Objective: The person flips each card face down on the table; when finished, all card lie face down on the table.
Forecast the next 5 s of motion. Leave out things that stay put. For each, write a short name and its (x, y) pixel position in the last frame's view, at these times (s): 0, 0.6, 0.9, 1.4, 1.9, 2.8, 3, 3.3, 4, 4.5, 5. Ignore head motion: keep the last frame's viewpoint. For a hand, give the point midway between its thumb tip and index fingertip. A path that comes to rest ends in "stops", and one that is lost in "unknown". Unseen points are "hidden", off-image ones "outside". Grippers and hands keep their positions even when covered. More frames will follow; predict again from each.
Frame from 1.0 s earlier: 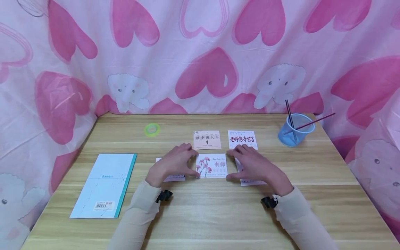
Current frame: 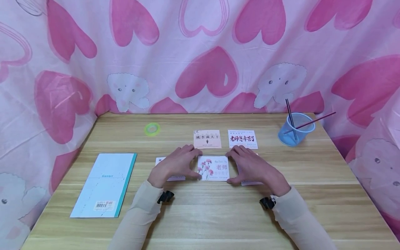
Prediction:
pink carnation greeting card: (213, 168) (212, 165) (213, 164) (211, 164) (210, 167) (219, 158) (219, 159) (215, 160) (214, 171) stops
left hand: (201, 168) (201, 167) (201, 166) (207, 166) (215, 169) (225, 159) (223, 158) (210, 158) (202, 173) (201, 174) (216, 164)
right hand: (227, 170) (228, 166) (228, 166) (225, 166) (222, 169) (216, 164) (217, 166) (222, 166) (224, 172) (224, 172) (251, 169)

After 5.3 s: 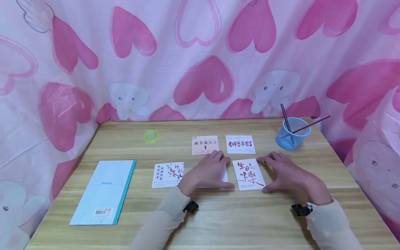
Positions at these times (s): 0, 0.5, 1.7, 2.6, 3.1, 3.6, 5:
left hand: (232, 175) (237, 177) (239, 177) (247, 177) (249, 176) (250, 176) (251, 169)
right hand: (261, 176) (260, 176) (259, 174) (257, 173) (256, 173) (256, 174) (260, 158)

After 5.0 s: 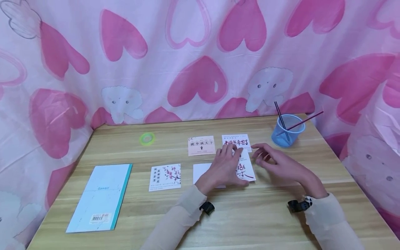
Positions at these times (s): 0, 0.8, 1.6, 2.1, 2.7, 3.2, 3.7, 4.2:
red calligraphy birthday card: (242, 166) (251, 165) (245, 165) (246, 168) (246, 171) stops
left hand: (248, 168) (258, 163) (245, 164) (238, 170) (238, 173) (238, 175) (238, 176) (231, 167)
right hand: (255, 157) (248, 168) (254, 168) (253, 168) (252, 171) (252, 172) (252, 172) (251, 167)

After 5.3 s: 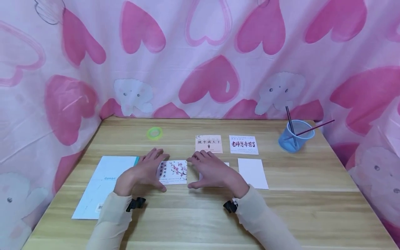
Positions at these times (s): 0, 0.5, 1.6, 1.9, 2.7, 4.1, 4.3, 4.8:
plum blossom greeting card: (172, 172) (172, 173) (176, 168) (178, 169) (178, 161) (178, 168) (178, 172) (179, 174)
left hand: (167, 173) (168, 175) (177, 170) (184, 170) (186, 164) (167, 169) (167, 173) (168, 176)

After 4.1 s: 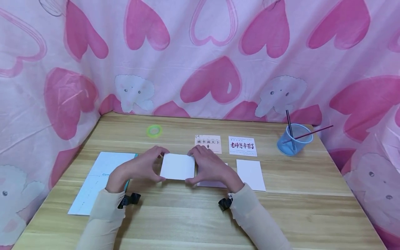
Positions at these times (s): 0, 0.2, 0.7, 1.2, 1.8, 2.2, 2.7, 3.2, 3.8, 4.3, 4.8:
left hand: (166, 167) (166, 172) (167, 174) (167, 174) (168, 172) (183, 152) (197, 143) (198, 145) (200, 145) (209, 143) (209, 139)
right hand: (187, 169) (186, 172) (187, 175) (187, 175) (188, 172) (215, 148) (222, 144) (220, 146) (220, 145) stops

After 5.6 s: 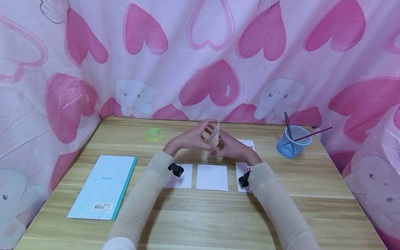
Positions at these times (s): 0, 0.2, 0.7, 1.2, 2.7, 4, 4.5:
peach card with black characters: (215, 135) (211, 140) (208, 145) (209, 148) stops
left hand: (216, 135) (209, 136) (200, 145) (201, 148) (228, 147) (233, 149) (234, 146)
right hand: (209, 144) (214, 146) (219, 147) (219, 149) (249, 147) stops

